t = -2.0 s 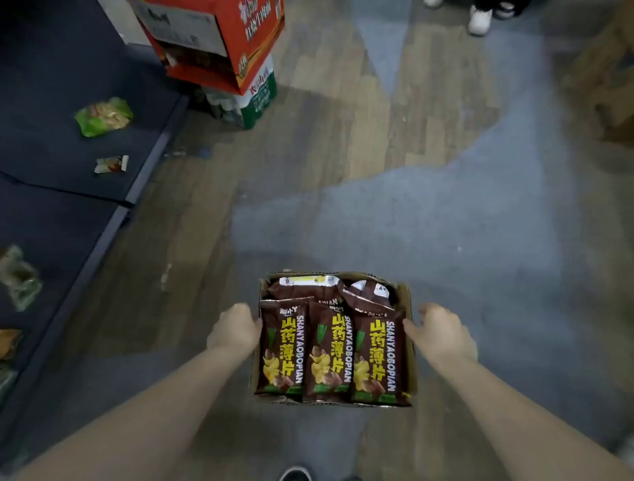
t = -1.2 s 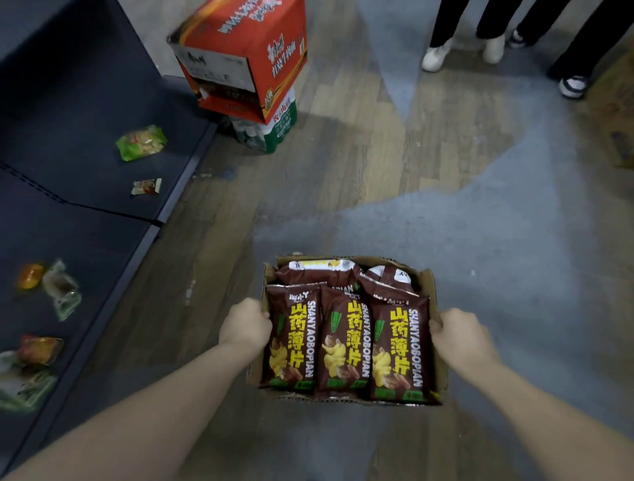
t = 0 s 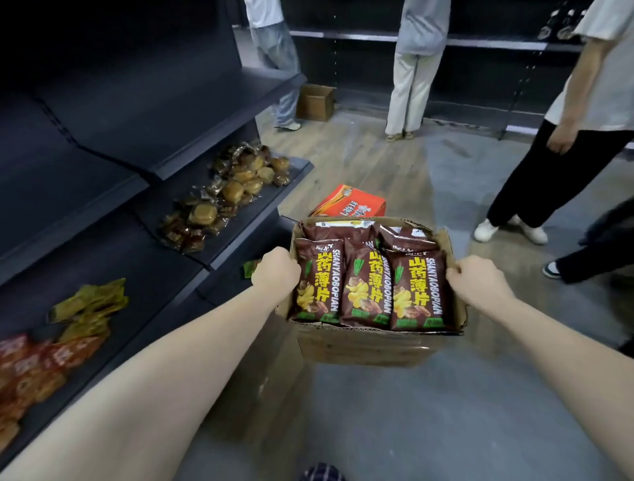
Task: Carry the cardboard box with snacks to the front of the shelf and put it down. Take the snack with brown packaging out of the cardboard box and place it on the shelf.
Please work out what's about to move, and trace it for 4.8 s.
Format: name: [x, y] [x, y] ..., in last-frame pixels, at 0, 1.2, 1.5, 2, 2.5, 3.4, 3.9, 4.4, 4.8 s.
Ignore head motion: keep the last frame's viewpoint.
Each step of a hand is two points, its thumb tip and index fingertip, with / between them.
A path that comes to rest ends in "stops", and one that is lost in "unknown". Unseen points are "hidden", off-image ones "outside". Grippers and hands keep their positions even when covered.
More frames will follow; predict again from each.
open cardboard snack box: [371, 293] [351, 112] [348, 98] [339, 98] [350, 101] stops
brown yam chip bag: [318, 281] [318, 281] [318, 281] [318, 281] [318, 281] [318, 281] [318, 281] [336, 173] [331, 141]
brown yam chip bag: [367, 286] [367, 286] [367, 286] [367, 286] [367, 286] [367, 286] [367, 286] [341, 185] [336, 159]
left hand: [290, 260]/[288, 267] [302, 146]/[301, 151] [302, 143]/[302, 147] [297, 149]/[295, 153] [312, 157]/[316, 160] [317, 165]/[305, 166] [337, 166]/[321, 162] [337, 169]/[321, 164] [327, 143]/[317, 136]
right hand: [455, 270]/[461, 283] [396, 132]/[398, 137] [381, 121]/[384, 126] [361, 124]/[364, 128] [357, 132]/[361, 136] [344, 129]/[342, 128] [336, 164]/[327, 155] [335, 167]/[323, 158] [334, 137]/[324, 128]

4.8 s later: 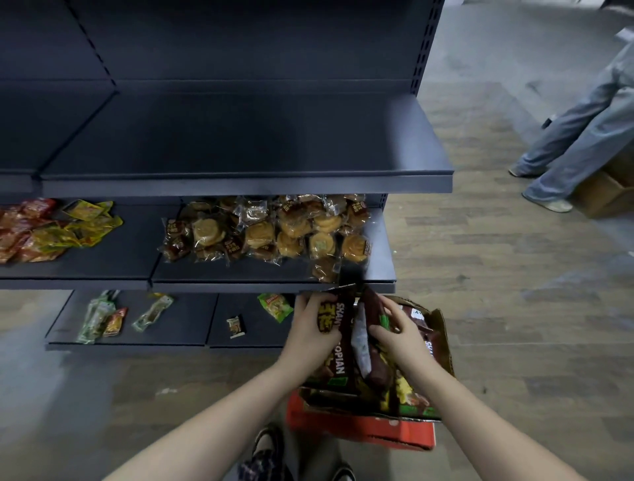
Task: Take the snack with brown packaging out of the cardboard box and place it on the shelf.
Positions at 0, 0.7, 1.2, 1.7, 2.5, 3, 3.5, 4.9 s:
brown yam chip bag: [332, 337] [275, 180] [158, 140] [85, 72] [137, 66] [130, 63] [121, 21] [121, 21]
brown yam chip bag: [371, 342] [314, 191] [208, 157] [193, 92] [177, 106] [169, 97] [112, 51] [119, 70]
left hand: [338, 325]/[337, 298] [302, 120]/[291, 89] [162, 85]/[152, 45] [83, 37]/[57, 1] [140, 50]/[113, 26] [125, 47]/[95, 15] [107, 87]/[63, 27] [69, 47]/[71, 41]
right hand: [372, 327]/[370, 296] [298, 117]/[301, 77] [165, 78]/[172, 72] [157, 22]/[175, 24] [158, 50]/[146, 43] [145, 35]/[145, 28] [80, 30]/[105, 14] [105, 45]/[121, 10]

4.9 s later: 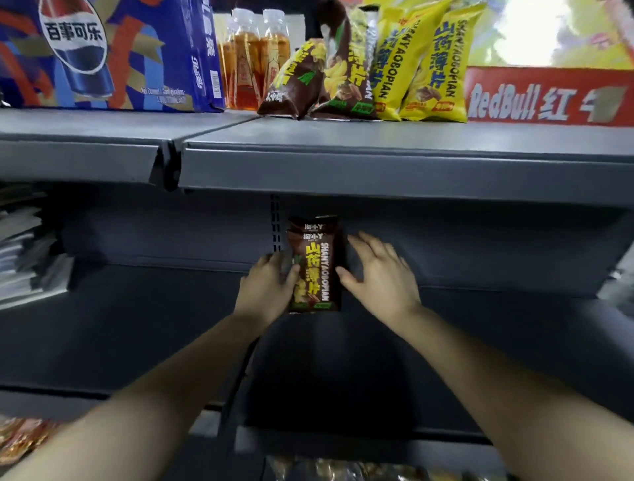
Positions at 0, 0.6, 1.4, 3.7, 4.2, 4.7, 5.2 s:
brown yam chip bag: hidden outside outside outside [627, 427] [419, 392] [314, 282]
brown yam chip bag: hidden hidden outside hidden hidden outside [437, 348]
left hand: [297, 263]/[288, 251] outside outside outside [582, 442]/[495, 394] [445, 355]/[390, 299] [330, 277]/[293, 243]
right hand: [338, 264]/[352, 231] outside outside unknown

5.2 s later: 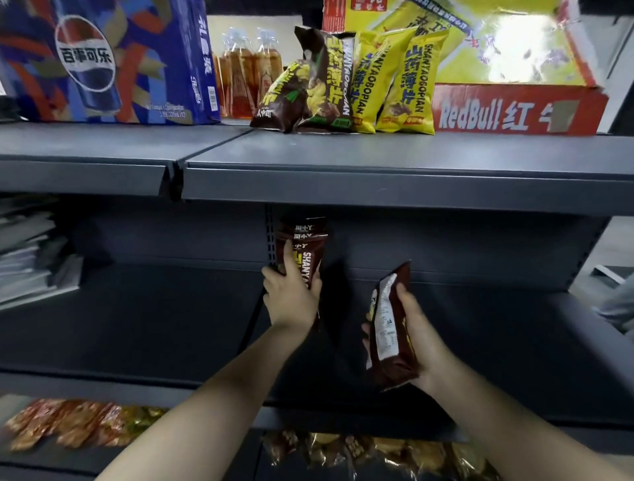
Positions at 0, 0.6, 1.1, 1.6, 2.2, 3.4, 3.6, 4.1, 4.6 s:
brown yam chip bag: [302, 278] [306, 277] [299, 248] stops
brown yam chip bag: [390, 327] [399, 314] [326, 312] [301, 297] [300, 302] [296, 302] [296, 301] stops
left hand: [317, 273]/[283, 243] [331, 282]/[289, 245] [281, 265]/[259, 253] [304, 336]/[278, 275] [290, 339]/[279, 276] [302, 265]/[293, 254] [276, 247]/[274, 246] [374, 265]/[373, 244] [627, 475]/outside
right hand: [395, 285]/[366, 304] [403, 273]/[373, 291] [320, 275]/[340, 275] [280, 269]/[324, 260] [277, 250]/[311, 228] [302, 244]/[298, 258] [315, 238]/[316, 255] [390, 284]/[390, 288] outside

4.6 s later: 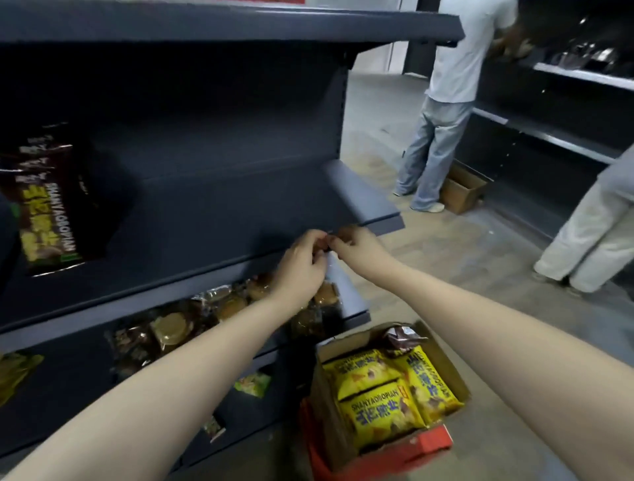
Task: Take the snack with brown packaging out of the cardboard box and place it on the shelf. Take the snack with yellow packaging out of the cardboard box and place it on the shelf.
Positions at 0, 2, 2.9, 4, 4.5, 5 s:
brown yam chip bag: [402, 338] [416, 356] [410, 376] [434, 286] [432, 197] [252, 194]
yellow yam chip bag: [361, 372] [380, 390] [374, 397] [398, 289] [391, 206] [226, 204]
left hand: [318, 253]/[326, 237] [376, 365]/[378, 342] [389, 386]/[379, 365] [393, 285]/[395, 263] [389, 174]/[358, 141] [245, 153]/[216, 136]
right hand: [328, 238]/[332, 249] [409, 326]/[407, 328] [391, 389]/[394, 375] [413, 278]/[399, 266] [374, 167]/[360, 157] [233, 164]/[234, 146]

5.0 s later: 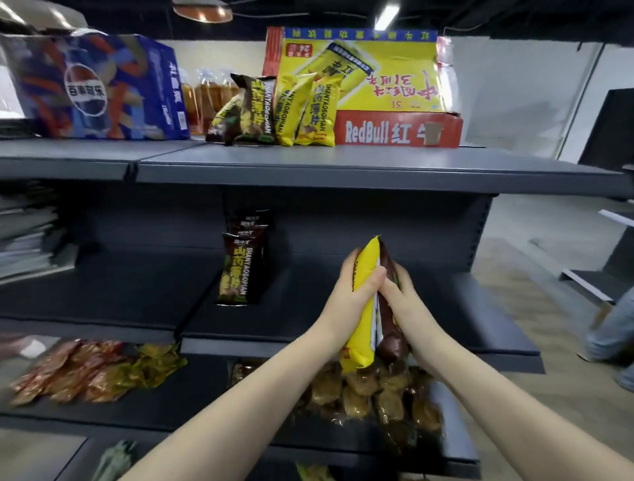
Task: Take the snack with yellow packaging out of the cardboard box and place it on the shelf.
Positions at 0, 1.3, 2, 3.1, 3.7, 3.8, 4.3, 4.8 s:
brown yam chip bag: [389, 307] [203, 257] [202, 259] [245, 231] [245, 231] [245, 231] [245, 231] [221, 264]
yellow yam chip bag: [364, 303] [166, 262] [190, 250] [290, 238] stops
left hand: [386, 267]/[366, 245] [173, 232]/[166, 222] [201, 222]/[188, 205] [298, 226]/[274, 218] [313, 266]/[288, 229] [309, 273]/[285, 235] [304, 269]/[307, 239] [227, 261]/[215, 244]
right hand: [374, 270]/[377, 255] [203, 273]/[239, 251] [230, 259]/[262, 247] [337, 281]/[326, 274] [330, 281]/[319, 281] [326, 283]/[315, 283] [320, 284]/[308, 279] [222, 283]/[244, 258]

